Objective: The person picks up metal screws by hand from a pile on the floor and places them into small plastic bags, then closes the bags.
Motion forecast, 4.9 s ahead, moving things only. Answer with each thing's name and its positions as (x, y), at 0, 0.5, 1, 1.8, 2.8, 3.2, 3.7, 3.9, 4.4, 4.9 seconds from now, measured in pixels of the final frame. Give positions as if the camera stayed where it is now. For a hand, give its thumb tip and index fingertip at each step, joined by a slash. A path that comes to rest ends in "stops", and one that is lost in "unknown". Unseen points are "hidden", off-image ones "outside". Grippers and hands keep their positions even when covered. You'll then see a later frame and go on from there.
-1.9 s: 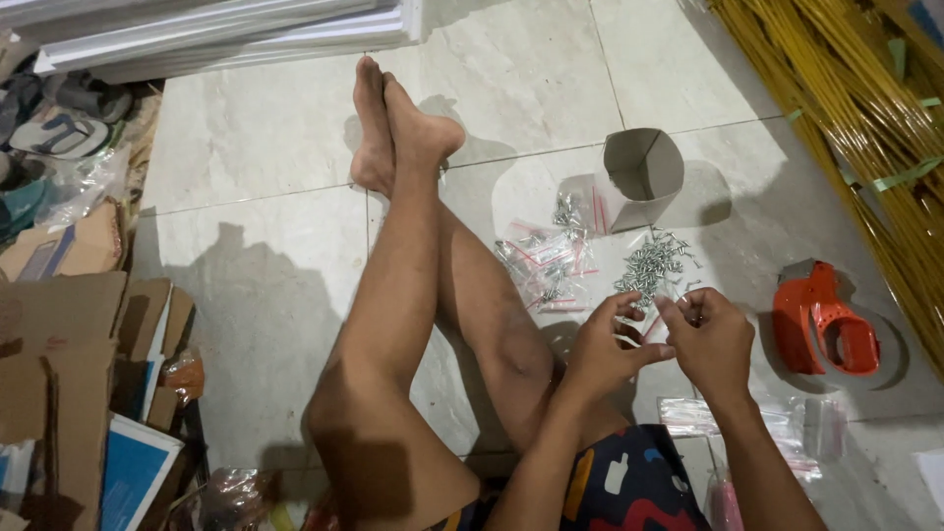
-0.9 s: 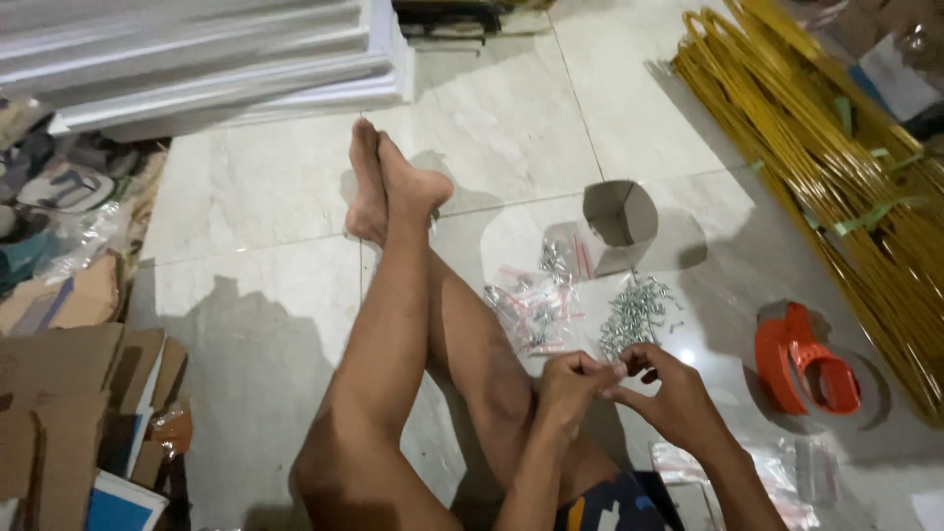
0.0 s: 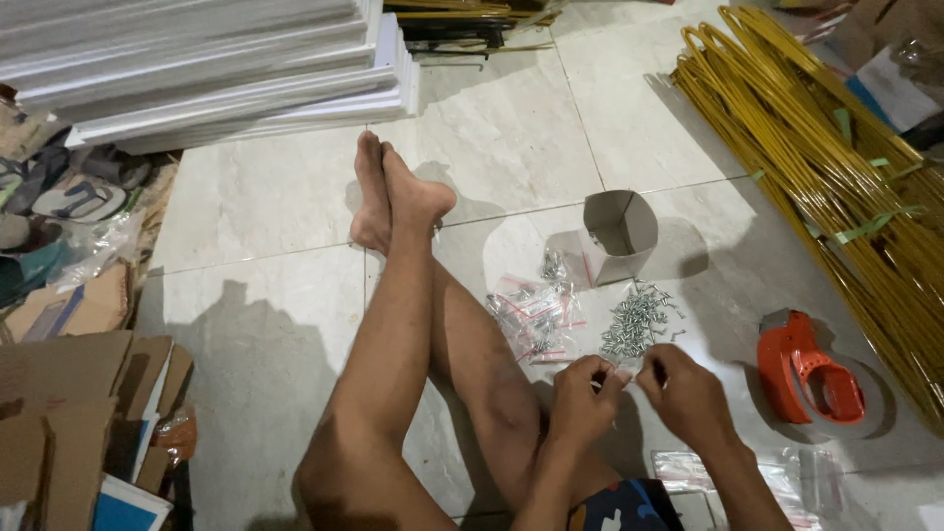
small clear zip bag: (625, 375) (615, 381) (620, 376) (607, 371) stops
left hand: (626, 372)/(619, 387) (600, 374)/(602, 370) (610, 385)/(614, 381) (630, 373)/(607, 359) (617, 370)/(600, 359) stops
right hand: (644, 374)/(647, 370) (623, 388)/(631, 361) (633, 382)/(628, 363) (693, 383)/(677, 320) (678, 336)/(674, 322) (689, 330)/(660, 314) (690, 339)/(657, 314) (687, 336)/(658, 316) (688, 344)/(660, 320) (679, 358)/(659, 321)

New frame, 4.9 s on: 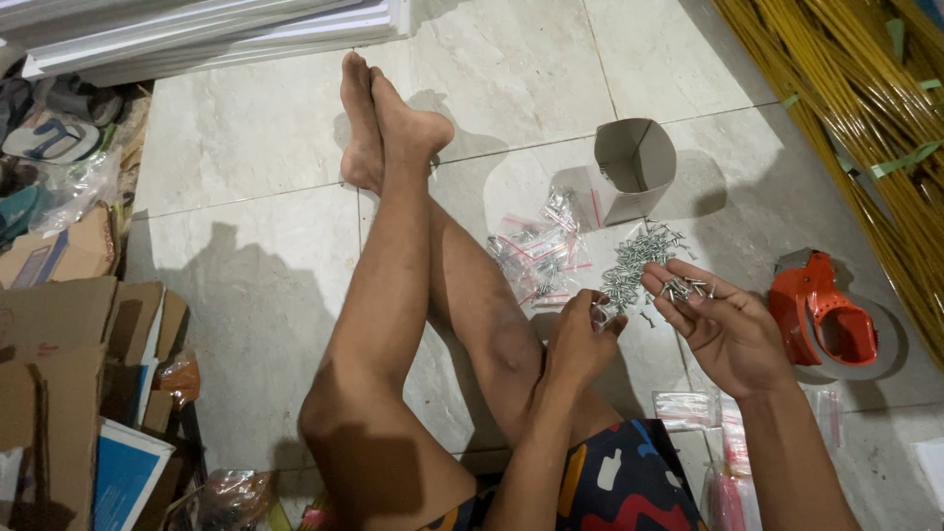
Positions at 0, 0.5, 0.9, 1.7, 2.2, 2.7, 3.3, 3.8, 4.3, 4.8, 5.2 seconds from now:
small clear zip bag: (603, 314) (605, 314) (606, 311) (630, 319) (627, 307) (621, 316) (628, 318) (626, 313) (555, 269) hidden hidden
small clear zip bag: (684, 409) (684, 409) (684, 409) (684, 409) (684, 409) (684, 409) (684, 409) (684, 409) (680, 391) (670, 329) (603, 281)
handful of metal screws: (683, 289) (685, 288) (690, 298) (634, 312) (625, 323) (618, 326) (630, 327) (626, 324) (552, 275) hidden hidden
left hand: (622, 317)/(607, 306) (624, 317)/(609, 307) (624, 315)/(610, 303) (649, 331)/(636, 314) (622, 302)/(635, 289) (614, 302)/(616, 292) (623, 306)/(617, 306) (608, 293)/(607, 304) (596, 282)/(569, 257) (669, 343)/(665, 303) (595, 290)/(588, 274)
right hand: (687, 303)/(668, 264) (700, 280)/(676, 264) (699, 289)/(679, 279) (636, 312)/(609, 308) (644, 298)/(633, 274) (643, 301)/(638, 301) (635, 304)/(632, 306) (639, 303)/(633, 296) (701, 397)/(694, 390) (682, 323)/(675, 335) (605, 278)/(617, 294)

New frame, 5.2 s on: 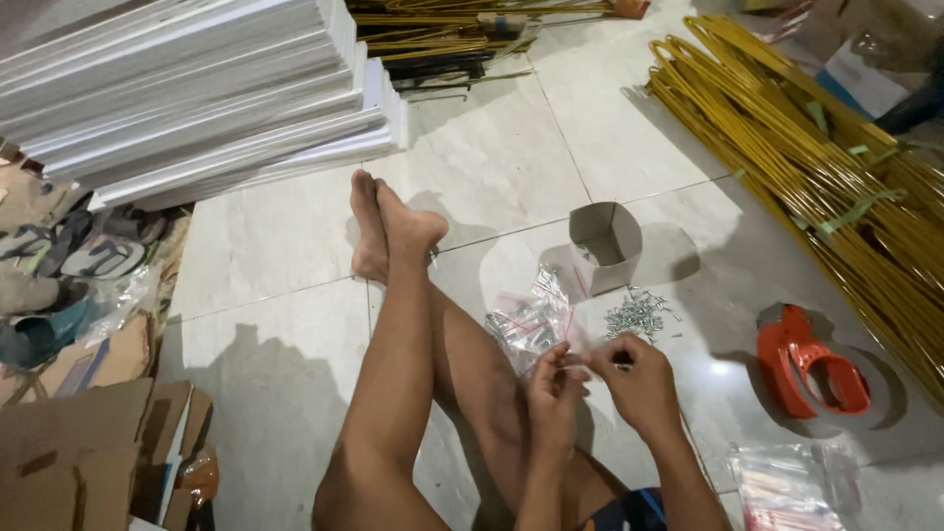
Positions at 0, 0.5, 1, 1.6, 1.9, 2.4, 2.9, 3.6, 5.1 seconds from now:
small clear zip bag: (580, 358) (585, 356) (562, 358) (571, 360) (578, 361) (582, 364) (619, 371) (612, 375) (572, 361)
left hand: (579, 366)/(573, 351) (564, 358)/(573, 373) (492, 325)/(483, 317) (403, 203)/(366, 174) (402, 204)/(368, 177) (397, 197)/(366, 172) (401, 198)/(367, 173) (434, 183)/(366, 176) (393, 199)/(365, 171)
right hand: (586, 354)/(599, 369) (596, 367)/(608, 340) (604, 357)/(599, 357) (595, 370)/(604, 376) (590, 372)/(607, 384) (602, 359)/(606, 373) (637, 366)/(636, 364) (619, 384)/(622, 383) (693, 292)/(694, 315)

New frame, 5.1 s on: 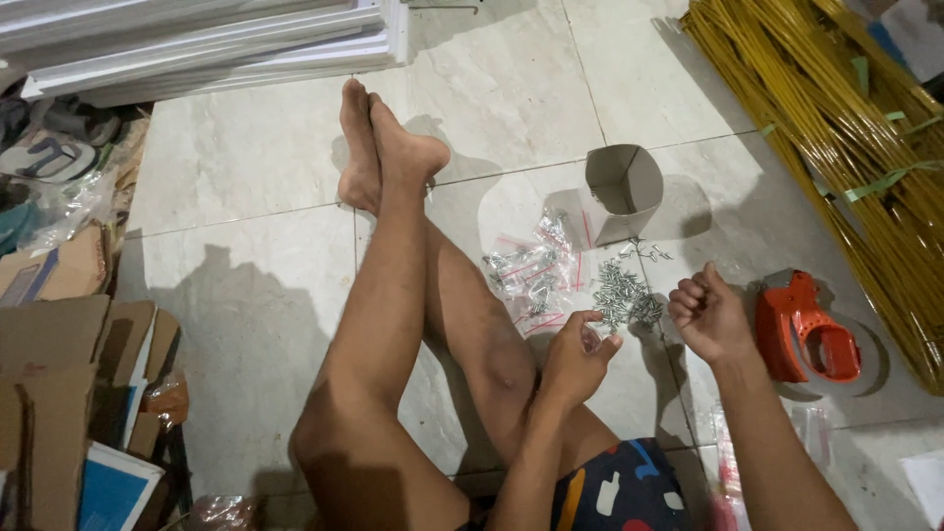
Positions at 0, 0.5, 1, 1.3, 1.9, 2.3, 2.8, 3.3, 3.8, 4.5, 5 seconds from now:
handful of metal screws: (690, 302) (683, 301) (684, 299) (681, 293) (675, 292) (681, 293) (699, 305) (672, 328) (698, 321) (735, 313) (734, 321)
right hand: (710, 265)/(708, 290) (692, 276)/(676, 281) (707, 275)/(677, 272) (693, 308)/(679, 254) (686, 300)/(678, 249) (690, 306)/(680, 252) (696, 290)/(686, 279) (670, 336)/(665, 314) (660, 312)/(660, 308) (738, 294)/(725, 292) (692, 319)/(689, 319)

